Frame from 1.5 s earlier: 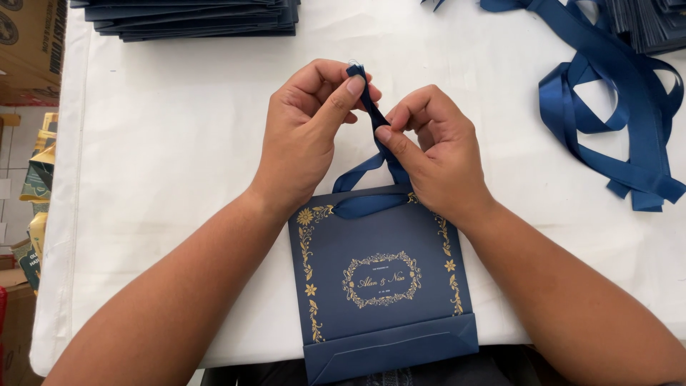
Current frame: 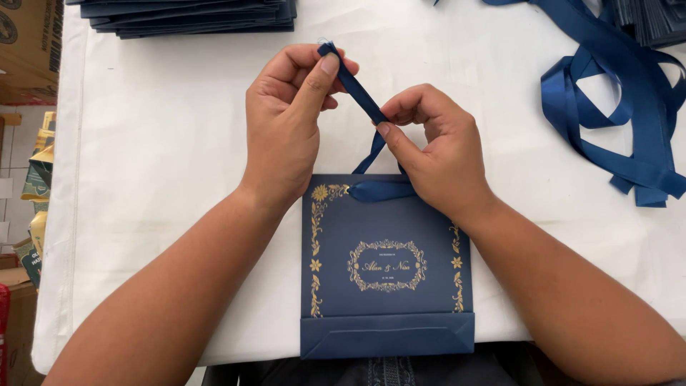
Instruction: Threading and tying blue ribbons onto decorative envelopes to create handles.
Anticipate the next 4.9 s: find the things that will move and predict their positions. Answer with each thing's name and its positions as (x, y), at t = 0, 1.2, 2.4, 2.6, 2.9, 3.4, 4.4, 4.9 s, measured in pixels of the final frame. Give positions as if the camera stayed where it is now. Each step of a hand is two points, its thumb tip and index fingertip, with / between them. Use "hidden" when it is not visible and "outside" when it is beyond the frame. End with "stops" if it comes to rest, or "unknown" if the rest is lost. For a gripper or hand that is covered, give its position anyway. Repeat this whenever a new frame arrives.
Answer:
navy paper gift bag with gold floral border: (386, 266) (388, 215) (387, 241) (388, 248) (388, 248) (375, 246) (380, 248) (389, 243)
blue satin ribbon: (377, 127) (384, 107) (369, 142) (364, 144) (364, 145) (357, 146) (375, 137) (377, 129)
left hand: (330, 60)/(335, 64) (340, 64)/(337, 75) (347, 134)/(394, 68) (358, 133)/(389, 68) (350, 135)/(378, 75) (341, 160)/(366, 102) (369, 139)/(382, 71) (373, 133)/(383, 81)
right hand: (382, 121)/(383, 115) (411, 109)/(383, 117) (373, 134)/(380, 152) (364, 140)/(376, 152) (373, 135)/(384, 156) (371, 143)/(371, 154) (383, 140)/(388, 146) (386, 130)/(391, 137)

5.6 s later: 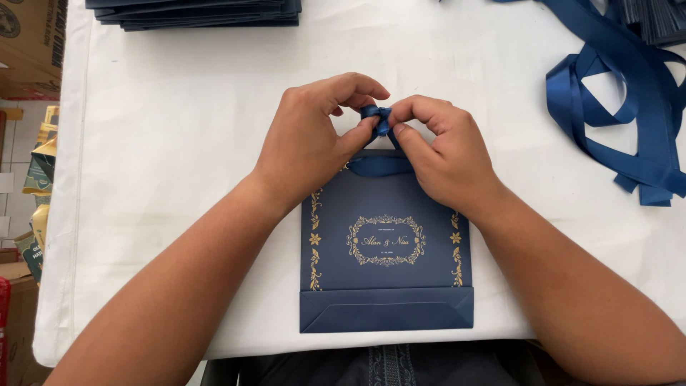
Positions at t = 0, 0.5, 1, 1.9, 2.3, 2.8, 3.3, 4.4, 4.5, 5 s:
navy paper gift bag with gold floral border: (386, 240) (386, 240) (386, 240) (386, 240) (386, 240) (386, 240) (400, 238) stops
blue satin ribbon: (382, 127) (387, 118) (392, 120) (396, 129) (388, 117) (392, 118) (393, 115) (388, 113) stops
left hand: (365, 120)/(385, 101) (379, 121)/(395, 98) (380, 101)/(379, 33) (390, 119)/(391, 112) (375, 101)/(380, 81) (379, 107)/(385, 86) (380, 103)/(387, 76) (368, 101)/(385, 68) (365, 100)/(382, 66) (362, 98)/(378, 66)
right hand: (403, 123)/(389, 131) (394, 115)/(399, 128) (396, 112)/(392, 104) (401, 122)/(398, 115) (393, 113)/(405, 112) (391, 118)/(402, 112) (400, 110)/(398, 108) (395, 111)/(398, 117) (393, 111)/(395, 118) (390, 112)/(388, 115)

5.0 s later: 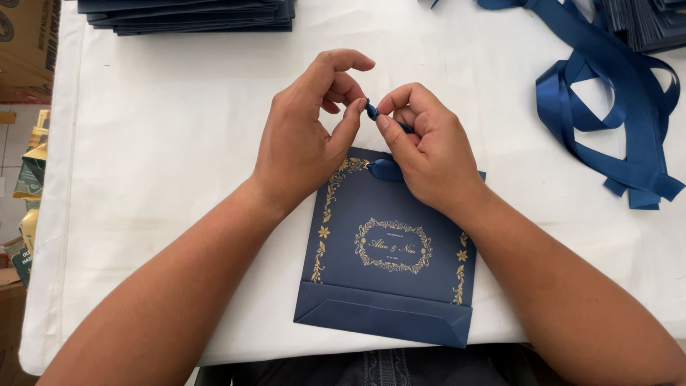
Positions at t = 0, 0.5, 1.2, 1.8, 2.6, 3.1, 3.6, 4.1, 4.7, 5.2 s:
blue satin ribbon: (375, 115) (381, 110) (377, 114) (383, 110) (397, 128) (395, 126) (386, 129) (386, 119) (392, 126) (393, 124)
left hand: (354, 103)/(369, 72) (365, 99)/(370, 102) (381, 117)/(381, 108) (372, 117)/(371, 110) (357, 106)/(359, 112) (373, 125)/(374, 120) (361, 127)/(367, 122) (365, 135)/(380, 87) (371, 127)/(375, 123) (368, 114)/(364, 118)
right hand: (382, 116)/(380, 120) (393, 113)/(390, 114) (390, 111)/(383, 111) (399, 107)/(395, 117) (385, 122)/(388, 128) (387, 120)/(384, 124) (381, 126)/(382, 128) (387, 119)/(391, 124) (387, 123)/(389, 129) (385, 124)/(392, 128)

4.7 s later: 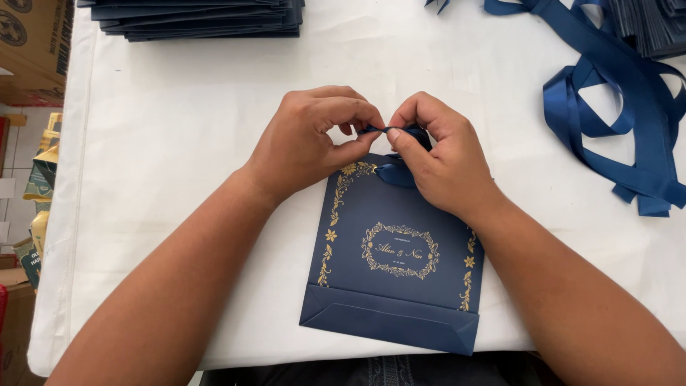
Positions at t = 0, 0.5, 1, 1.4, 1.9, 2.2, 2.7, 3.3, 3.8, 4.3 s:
navy paper gift bag with gold floral border: (399, 252) (399, 252) (399, 252) (399, 252) (417, 243) (474, 259) (566, 322) (578, 333) (571, 332) (484, 275)
blue satin ribbon: (398, 133) (399, 131) (401, 132) (395, 123) (447, 129) (594, 199) (496, 347) (552, 376) outside (490, 235)
left hand: (378, 134)/(382, 130) (374, 122)/(370, 126) (366, 110)/(365, 119) (353, 88)/(353, 95) (390, 158)/(378, 143) (489, 254)/(441, 241) outside outside outside (406, 246)/(395, 214)
right hand: (393, 130)/(395, 137) (391, 132)/(398, 135) (390, 129)/(392, 135) (394, 126)/(398, 128) (487, 91)/(491, 84) outside outside/(504, 344) outside/(514, 330) outside/(567, 326) outside

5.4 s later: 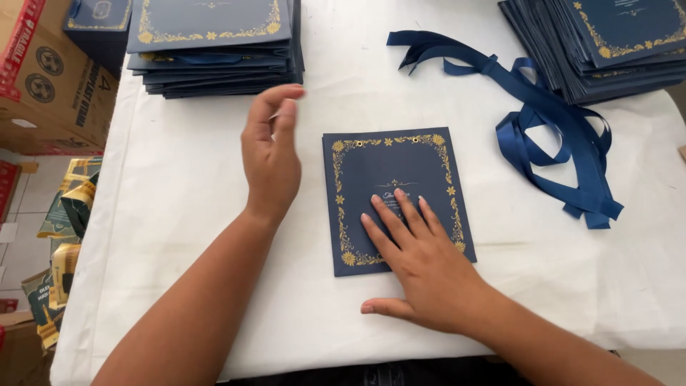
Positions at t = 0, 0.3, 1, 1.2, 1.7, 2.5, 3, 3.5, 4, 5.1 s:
blue satin ribbon: hidden hidden hidden (513, 84) (515, 79) (520, 67) (522, 52) (394, 140) (474, 108) (472, 140)
left hand: (285, 104)/(302, 95) (368, 169)/(358, 123) (388, 231)/(391, 157) (390, 231)/(391, 156) (390, 230)/(391, 155) (390, 230)/(391, 156) (398, 216)/(394, 139) (364, 142)/(349, 160) (373, 160)/(368, 167) (393, 168)/(386, 180)
right hand: (357, 308)/(362, 218) (405, 181)/(411, 134) (494, 78)/(516, 58) (502, 80)/(511, 70) (517, 70)/(517, 64) (539, 45)/(547, 65) (565, 62)/(552, 64) (416, 142)/(421, 134) (584, 45)/(604, 67) (397, 181)/(399, 172)

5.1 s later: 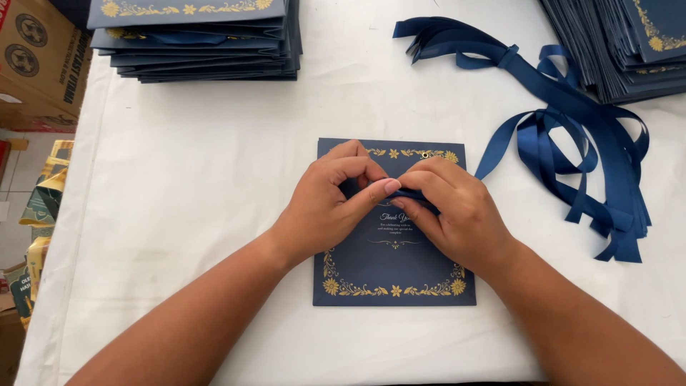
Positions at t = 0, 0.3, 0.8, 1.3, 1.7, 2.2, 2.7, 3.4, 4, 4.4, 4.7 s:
left hand: (394, 183)/(385, 196) (393, 185)/(391, 181) (394, 189)/(390, 185) (394, 191)/(393, 188) (389, 190)/(392, 186) (392, 188)/(396, 182) (388, 188)/(391, 183) (391, 192)/(395, 187) (390, 192)/(393, 186) (392, 184)/(388, 151) (389, 181)/(388, 151)
right hand: (398, 197)/(401, 186) (406, 190)/(410, 189) (406, 188)/(405, 186) (403, 198)/(404, 184) (404, 188)/(404, 188) (405, 184)/(401, 187) (406, 188)/(404, 187) (402, 189)/(400, 187) (406, 195)/(397, 194) (401, 197)/(408, 174) (403, 184)/(402, 185)

